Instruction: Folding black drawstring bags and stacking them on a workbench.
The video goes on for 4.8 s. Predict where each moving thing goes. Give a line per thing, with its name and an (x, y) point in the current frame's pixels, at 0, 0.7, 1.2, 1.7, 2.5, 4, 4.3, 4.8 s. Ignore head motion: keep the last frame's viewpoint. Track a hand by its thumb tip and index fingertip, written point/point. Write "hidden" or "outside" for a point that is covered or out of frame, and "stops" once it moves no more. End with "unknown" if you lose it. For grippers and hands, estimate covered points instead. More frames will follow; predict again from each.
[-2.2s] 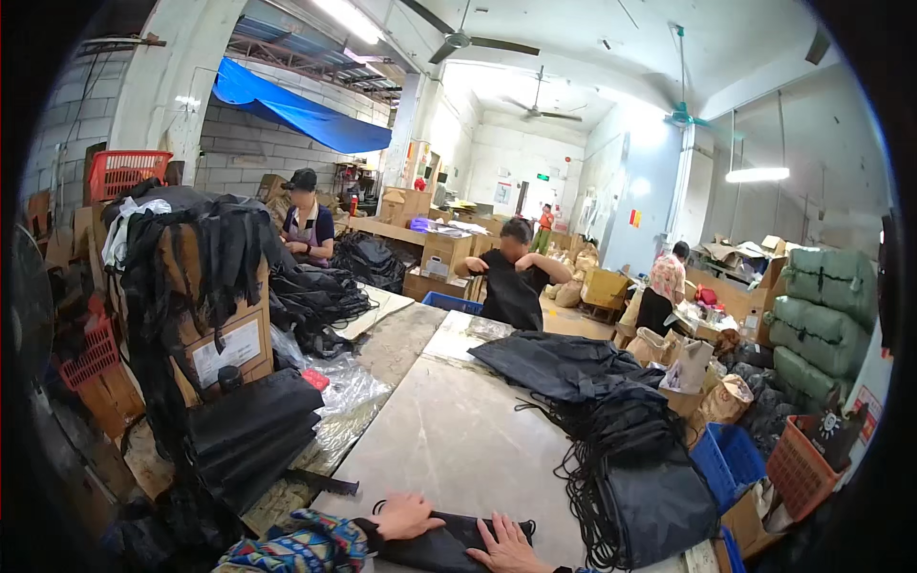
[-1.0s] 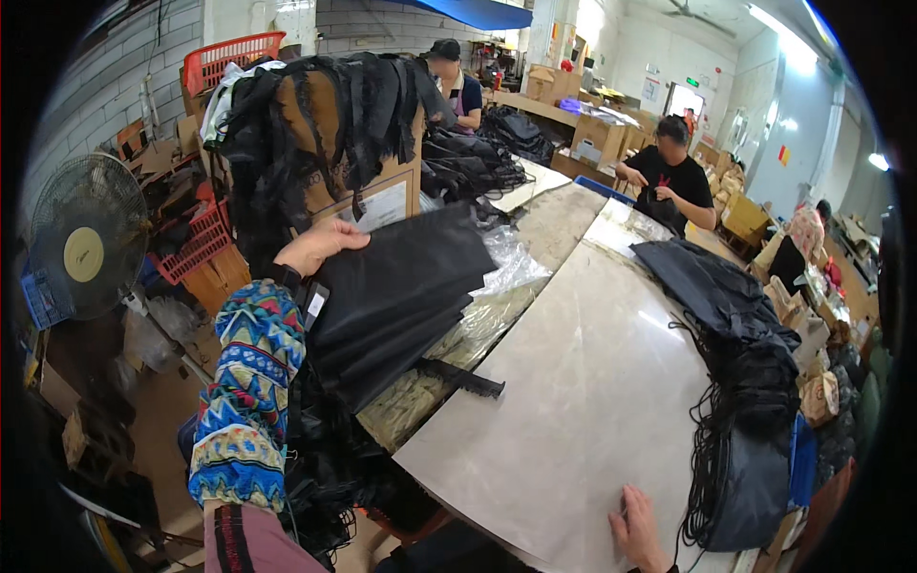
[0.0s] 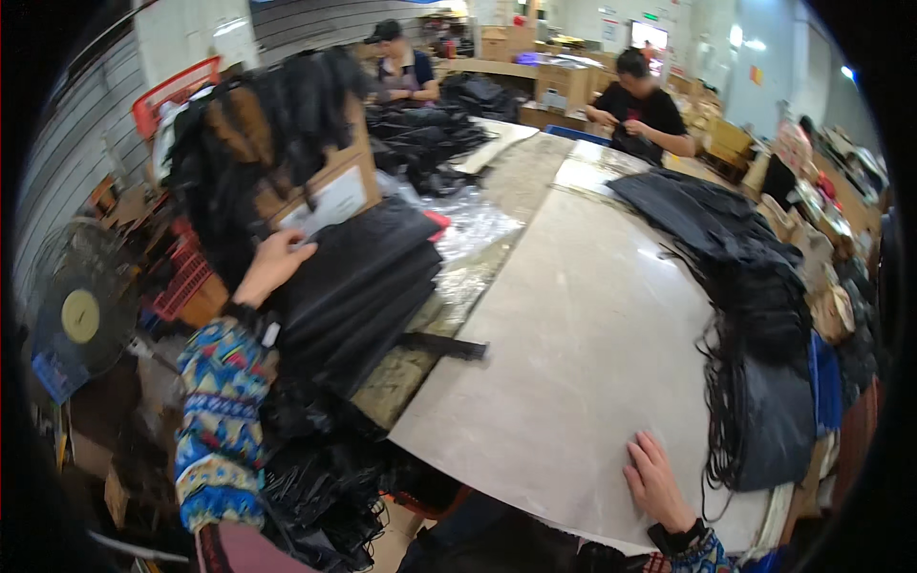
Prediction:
black drawstring bag: (774, 423) (781, 417) (679, 443) (653, 413) (614, 387) (585, 384) stops
left hand: (312, 246)/(302, 234) (493, 368)/(497, 334) (629, 411)/(637, 356) (592, 382)/(597, 361) (538, 354)/(541, 342) (633, 428)/(632, 434) (584, 385)/(584, 379) (576, 392)/(576, 356)
right hand: (627, 471)/(632, 448) (770, 428)/(765, 434) (621, 492)/(621, 462) (716, 420)/(722, 408) (732, 481)/(735, 478) (560, 413)/(572, 379) (598, 410)/(617, 358) (642, 374)/(639, 379)

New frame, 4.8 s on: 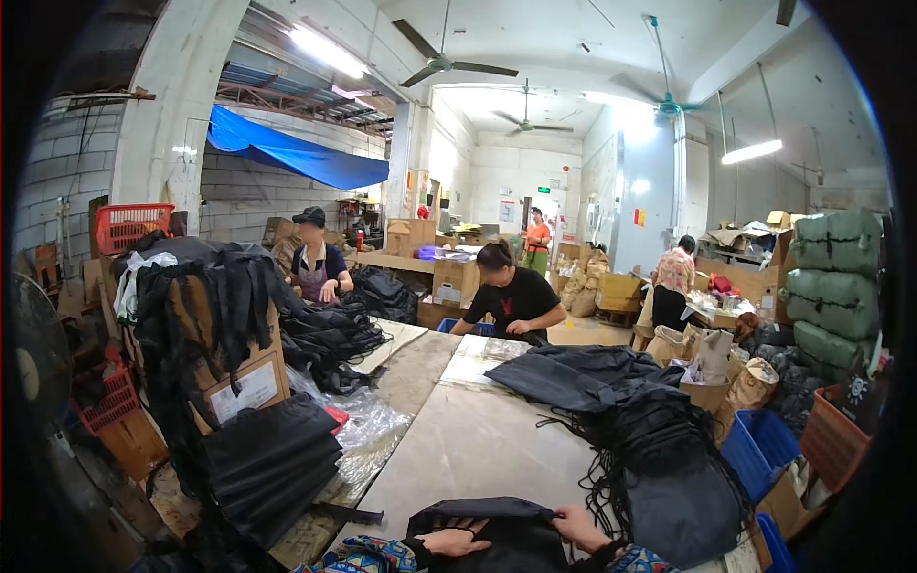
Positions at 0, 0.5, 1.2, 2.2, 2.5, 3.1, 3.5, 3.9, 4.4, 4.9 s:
black drawstring bag: (494, 539) (492, 546) (492, 567) (490, 558) (490, 570) outside outside stops
left hand: (489, 544)/(485, 517) (488, 543)/(485, 520) (453, 557)/(460, 535) (465, 564)/(458, 557) (425, 524)/(413, 517) (485, 549)/(508, 517) (489, 517)/(495, 504) (477, 550)/(504, 537) outside/(518, 566) outside/(516, 564)
right hand: (549, 519)/(547, 524) (641, 542)/(636, 549) (522, 562)/(527, 562) (498, 566)/(510, 569) (557, 527)/(575, 507) (570, 526)/(562, 517) outside/(486, 555) (511, 560)/(508, 552) outside outside

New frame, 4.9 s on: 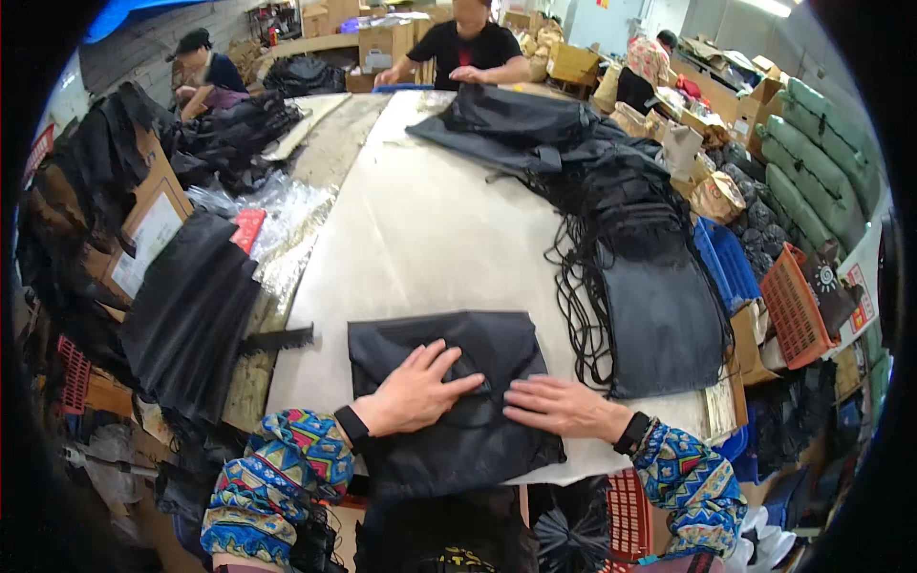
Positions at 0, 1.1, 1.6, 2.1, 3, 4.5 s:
black drawstring bag: (451, 398) (450, 355) (454, 364) (449, 367) (452, 369) (440, 371)
left hand: (451, 398)/(481, 376) (382, 357)/(382, 356) (390, 368)/(380, 365) (382, 361)/(374, 372) (471, 379)/(453, 336) (411, 391)/(386, 347)
right hand: (538, 417)/(510, 407) (521, 354)/(513, 352) (522, 356)/(516, 354) (527, 357)/(522, 359) (522, 361)/(524, 368) (474, 374)/(504, 330)

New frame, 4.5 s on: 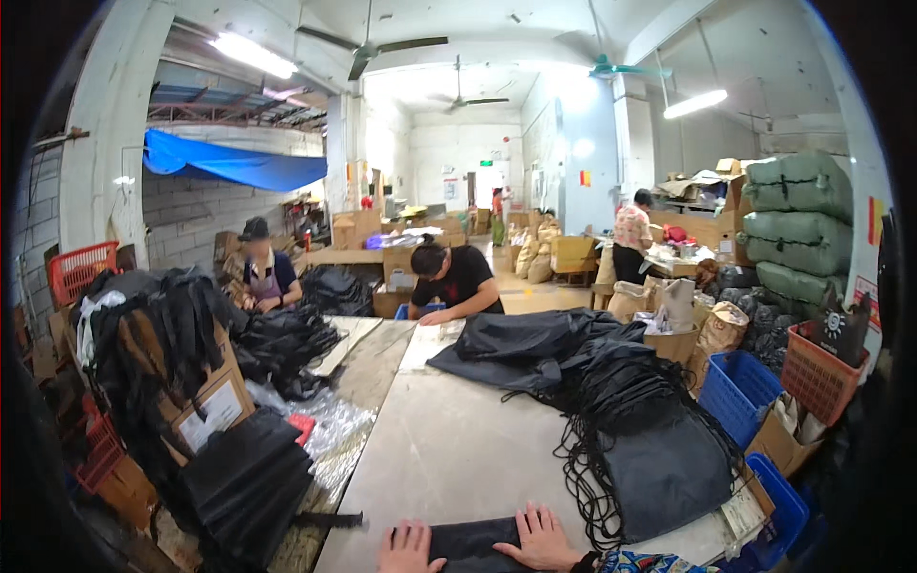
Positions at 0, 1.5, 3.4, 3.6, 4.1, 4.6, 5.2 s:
black drawstring bag: (470, 546) (469, 542) (483, 560) (478, 561) (428, 507) (382, 493) (371, 480)
left hand: (444, 562)/(423, 528) (474, 570)/(448, 529) (469, 539)/(455, 541) (465, 539)/(453, 541) (411, 487)/(404, 487) (351, 486)/(337, 481) (371, 522)/(363, 492)
right hand: (501, 547)/(526, 511) (488, 540)/(508, 506) (516, 550)/(522, 515) (513, 549)/(520, 513) (524, 538)/(523, 495) (383, 506)/(388, 474) (604, 486)/(612, 468)

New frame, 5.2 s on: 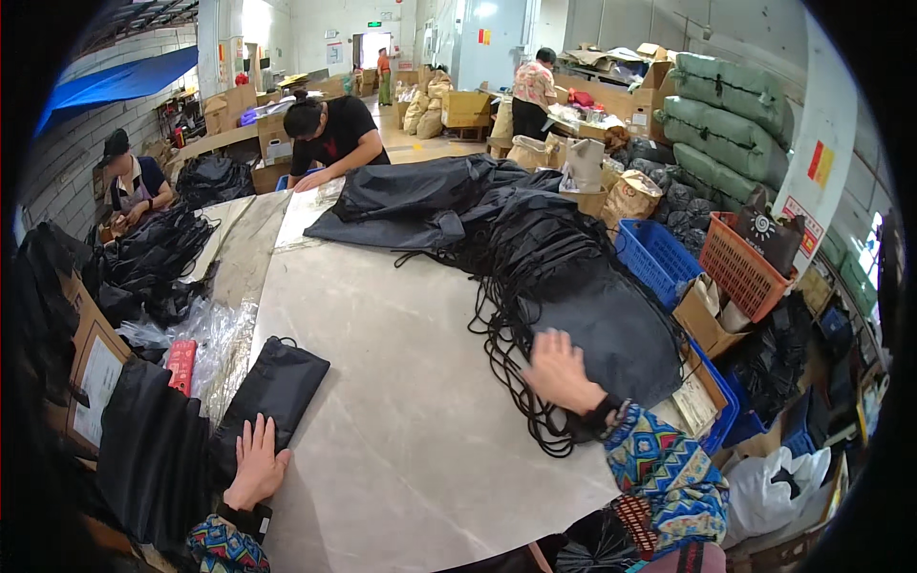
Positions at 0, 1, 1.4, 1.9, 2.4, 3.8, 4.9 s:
black drawstring bag: (609, 341) (533, 463) (498, 443) (479, 432) (484, 454) (431, 457) (442, 469)
left hand: (287, 457)/(267, 421) (454, 424)/(447, 413) (386, 419)/(390, 396) (382, 425)/(381, 398) (397, 433)/(402, 409) outside/(256, 571) (431, 455)/(420, 413)
right hand: (535, 366)/(541, 343) (532, 439)/(526, 422) (661, 355)/(668, 343) (714, 323)/(712, 327) (532, 437)/(541, 375) (419, 453)/(412, 389) (502, 378)/(489, 347)

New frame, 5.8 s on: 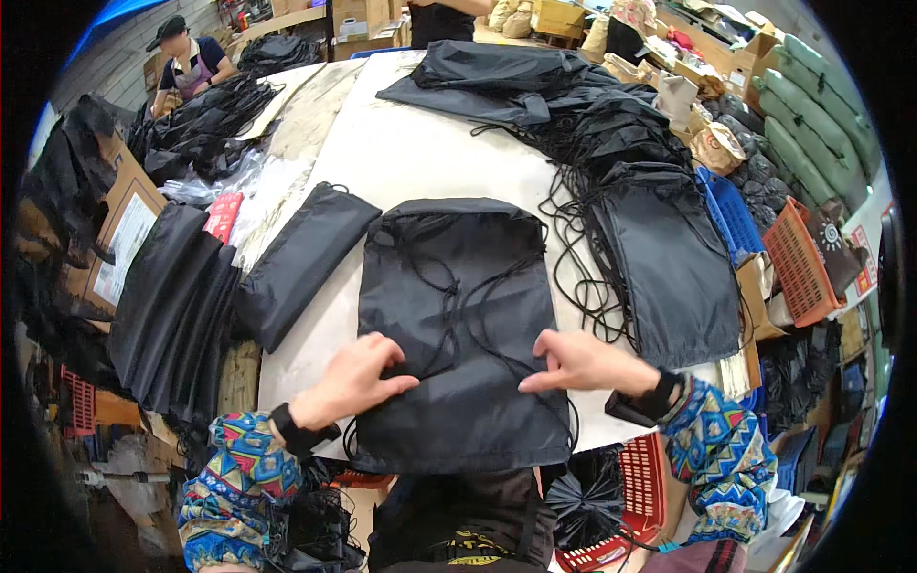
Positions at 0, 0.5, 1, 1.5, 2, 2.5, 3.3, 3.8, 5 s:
black drawstring bag: (461, 337) (470, 319) (463, 355) (455, 345) (459, 369) (458, 369) (459, 337) (458, 338) (419, 302)
left hand: (414, 368)/(399, 354) (380, 271)/(369, 262) (361, 286)/(371, 278) (441, 322)/(470, 300) (429, 381)/(477, 371) (365, 403)/(385, 358) (401, 338)/(384, 307) (483, 365)/(481, 323) (376, 289)/(373, 272)
right hand: (524, 378)/(543, 349) (540, 249)/(553, 233) (546, 259)/(541, 256) (570, 339)/(551, 324) (544, 405)/(517, 383) (547, 352)/(534, 342) (543, 313)/(549, 333) (521, 347)/(538, 296) (523, 367)/(528, 310)

